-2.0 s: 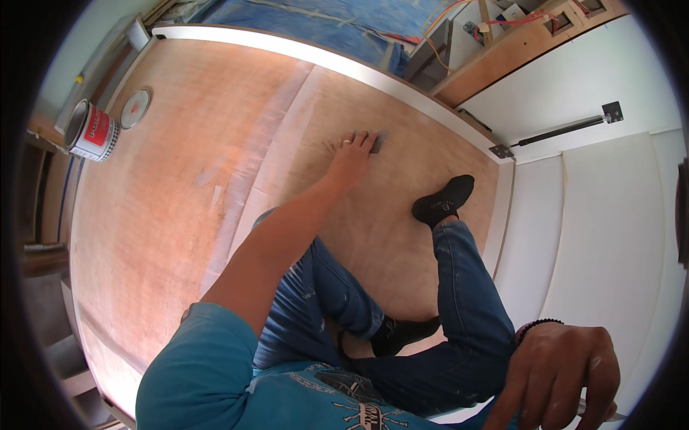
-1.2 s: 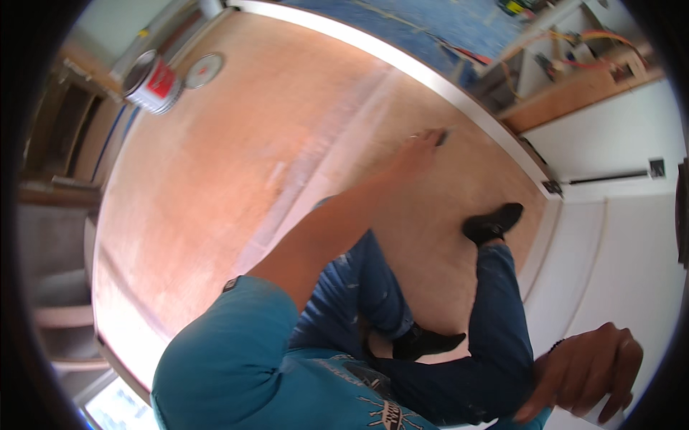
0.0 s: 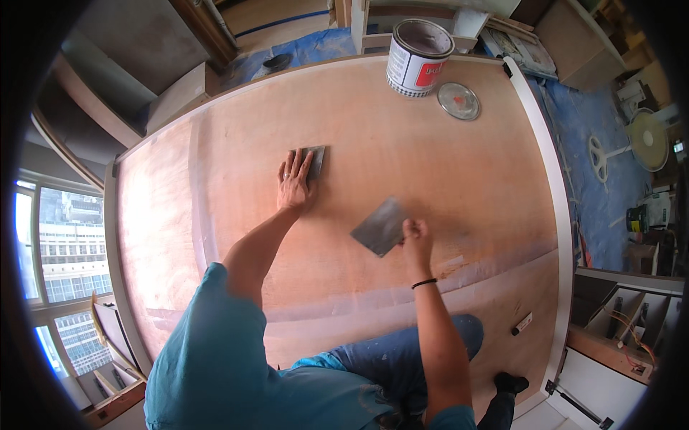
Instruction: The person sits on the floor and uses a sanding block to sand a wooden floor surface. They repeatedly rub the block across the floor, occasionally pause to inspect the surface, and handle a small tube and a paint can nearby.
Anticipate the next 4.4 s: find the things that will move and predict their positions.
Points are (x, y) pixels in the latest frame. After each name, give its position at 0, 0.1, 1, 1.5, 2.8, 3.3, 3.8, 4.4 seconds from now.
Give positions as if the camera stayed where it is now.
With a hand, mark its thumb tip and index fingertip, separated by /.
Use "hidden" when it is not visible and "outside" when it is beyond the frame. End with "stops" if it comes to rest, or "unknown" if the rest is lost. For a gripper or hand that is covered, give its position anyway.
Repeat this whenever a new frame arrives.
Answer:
gray metal scraper blade: (380, 227) (374, 226) (380, 208) stops
open can with red and white label: (418, 58) (418, 58) (416, 58) (409, 61) (385, 149) stops
right hand: (408, 218)/(410, 223) (400, 219)/(412, 220) (409, 53)/(408, 49) (425, 66)/(424, 67) (397, 194)/(411, 173) (455, 132)/(456, 119) (452, 136)/(453, 128) (480, 236)/(487, 228)

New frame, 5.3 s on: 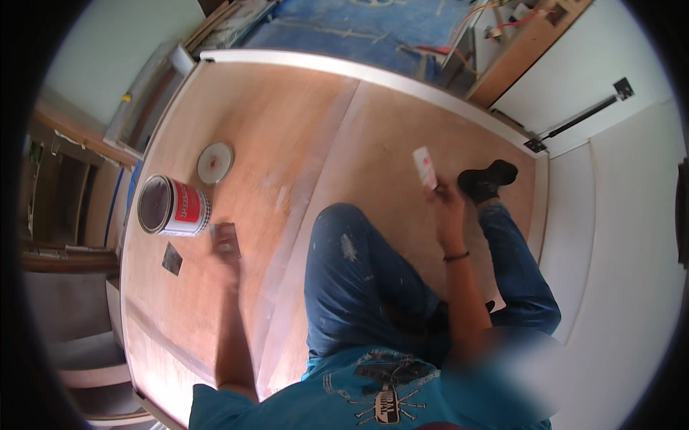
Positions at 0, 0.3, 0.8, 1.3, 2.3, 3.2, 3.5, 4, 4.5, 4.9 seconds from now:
small white tube with red print: (425, 168) (461, 224) (455, 234) (448, 258) (437, 241) (429, 240) (417, 220) (226, 161) (201, 161) (201, 161)
small black tube cap: (435, 188) (470, 243) (466, 255) (462, 265) (450, 256) (447, 255) (436, 239) (450, 219) (445, 233) (442, 233)
left hand: (224, 234)/(214, 227) (449, 205)/(441, 201) (449, 217)/(445, 205) (448, 248)/(448, 237) (445, 229)/(438, 231) (437, 216)/(439, 227) (436, 210)/(434, 215) (249, 147)/(251, 147) (208, 159)/(200, 169) (208, 159)/(198, 168)
right hand: (424, 191)/(429, 177) (439, 233)/(449, 218) (466, 239)/(464, 234) (458, 240)/(449, 238) (459, 241)/(449, 237) (445, 244)/(452, 239) (438, 233)/(443, 228) (457, 222)/(463, 209) (452, 238)/(453, 233) (450, 239)/(451, 234)

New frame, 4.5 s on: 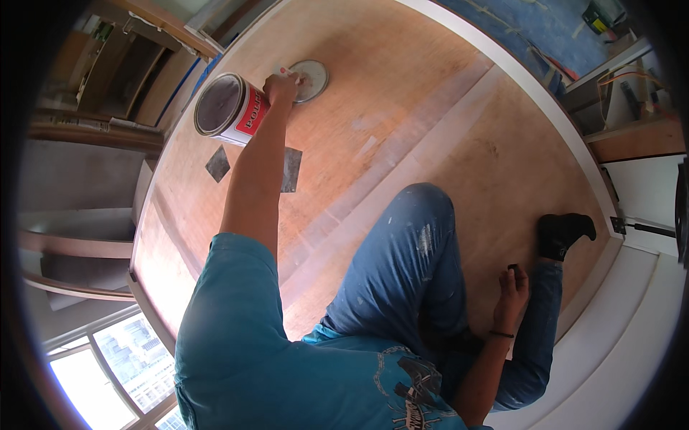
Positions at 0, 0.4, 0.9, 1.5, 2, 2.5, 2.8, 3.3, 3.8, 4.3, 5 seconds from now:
small white tube with red print: (290, 75) (289, 75) (289, 74) (287, 75) (287, 79) (319, 105) (495, 295) (508, 335) (493, 366) (526, 336) (513, 350)
small black tube cap: (512, 268) (510, 267) (508, 267) (507, 269) (507, 269) (519, 269) (517, 311) (517, 349) (514, 362) (533, 346) (519, 352)
left hand: (298, 74)/(284, 83) (298, 75)/(283, 81) (297, 74)/(282, 79) (292, 74)/(282, 74) (292, 76)/(283, 75) (333, 106)/(328, 91) (494, 311)/(506, 284) (501, 351)/(517, 332) (492, 372)/(508, 360) (519, 345)/(533, 330) (504, 356)/(523, 346)
right hand: (512, 271)/(514, 265) (509, 270)/(511, 264) (508, 270)/(510, 264) (506, 273)/(508, 267) (506, 274)/(509, 267) (512, 278)/(522, 265) (503, 324)/(525, 307) (503, 354)/(524, 351) (510, 366)/(516, 355) (536, 350)/(538, 338) (517, 355)/(522, 342)

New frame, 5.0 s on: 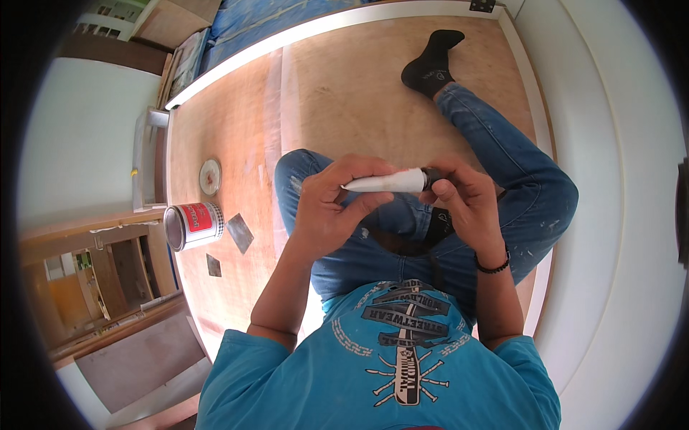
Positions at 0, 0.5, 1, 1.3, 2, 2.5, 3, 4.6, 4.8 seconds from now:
small white tube with red print: (384, 183) (372, 178) (367, 180) (370, 180) (327, 149) (276, 159) (242, 170) (253, 191) (253, 190)
small black tube cap: (433, 178) (424, 178) (419, 180) (415, 179) (358, 130) (290, 138) (244, 150) (253, 177) (253, 176)
left hand: (387, 196)/(387, 170) (376, 188)/(374, 167) (373, 193)/(372, 172) (375, 189)/(372, 170) (328, 152)/(329, 144) (273, 160)/(278, 155) (238, 173)/(242, 163) (259, 190)/(250, 191) (258, 189)/(249, 190)
right hand: (429, 184)/(424, 169) (419, 183)/(421, 166) (413, 179)/(415, 177) (403, 184)/(407, 179) (392, 172)/(387, 155) (416, 186)/(398, 179) (437, 154)/(432, 142) (433, 206)/(421, 195) (425, 197)/(419, 184)

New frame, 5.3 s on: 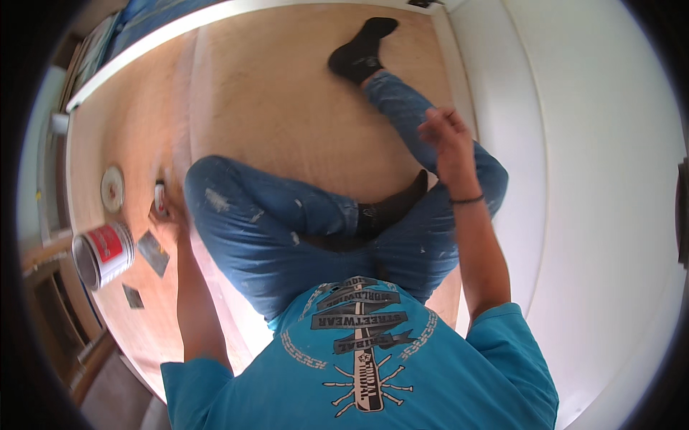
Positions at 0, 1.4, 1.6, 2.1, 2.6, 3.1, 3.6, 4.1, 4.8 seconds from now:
gray metal scraper blade: (153, 253) (153, 253) (153, 253) (156, 251) (156, 247) (131, 226) (235, 162) (394, 99) (450, 138)
gray metal scraper blade: (132, 296) (132, 296) (132, 296) (132, 296) (132, 296) (133, 293) (133, 291) (134, 289) (110, 312)
left hand: (165, 196)/(155, 200) (165, 198)/(154, 198) (155, 197)/(143, 200) (177, 245)/(157, 264) (174, 241)/(159, 264) (150, 226)/(148, 218) (181, 197)/(179, 188) (143, 273)/(147, 298) (119, 319)/(115, 306)
right hand: (432, 114)/(430, 114) (437, 118)/(425, 123) (464, 143)/(452, 147) (503, 126)/(493, 127) (468, 79)/(462, 70) (342, 83)/(339, 66) (259, 112)/(227, 113) (412, 74)/(381, 71) (543, 140)/(477, 71)

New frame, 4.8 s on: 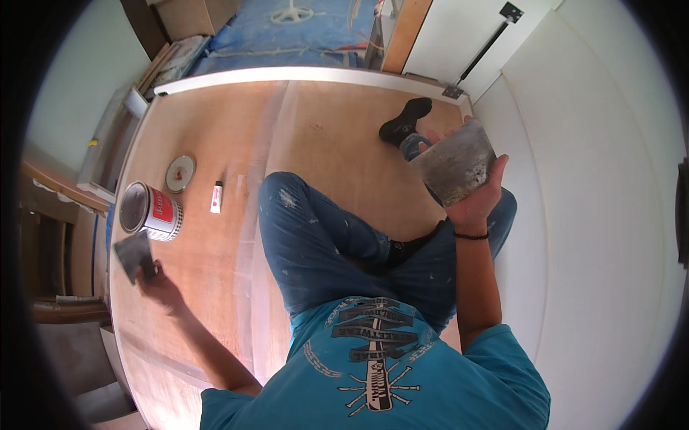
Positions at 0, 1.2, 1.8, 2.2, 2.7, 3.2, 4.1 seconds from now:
gray metal scraper blade: (455, 163) (445, 147) (448, 155) (452, 156) (450, 159) stops
gray metal scraper blade: (136, 256) (411, 165) (420, 167) (425, 164) (425, 161) (426, 157) (430, 152)
left hand: (137, 271)/(138, 259) (386, 186)/(417, 164) (399, 190)/(420, 170) (404, 187)/(424, 166) (405, 183)/(426, 162) (407, 179)/(426, 159) (411, 172)/(430, 150)
right hand: (510, 154)/(467, 120) (467, 140)/(440, 123) (458, 150)/(431, 137) (456, 151)/(430, 139) (451, 150)/(424, 141) (448, 151)/(421, 142) (444, 153)/(422, 142)

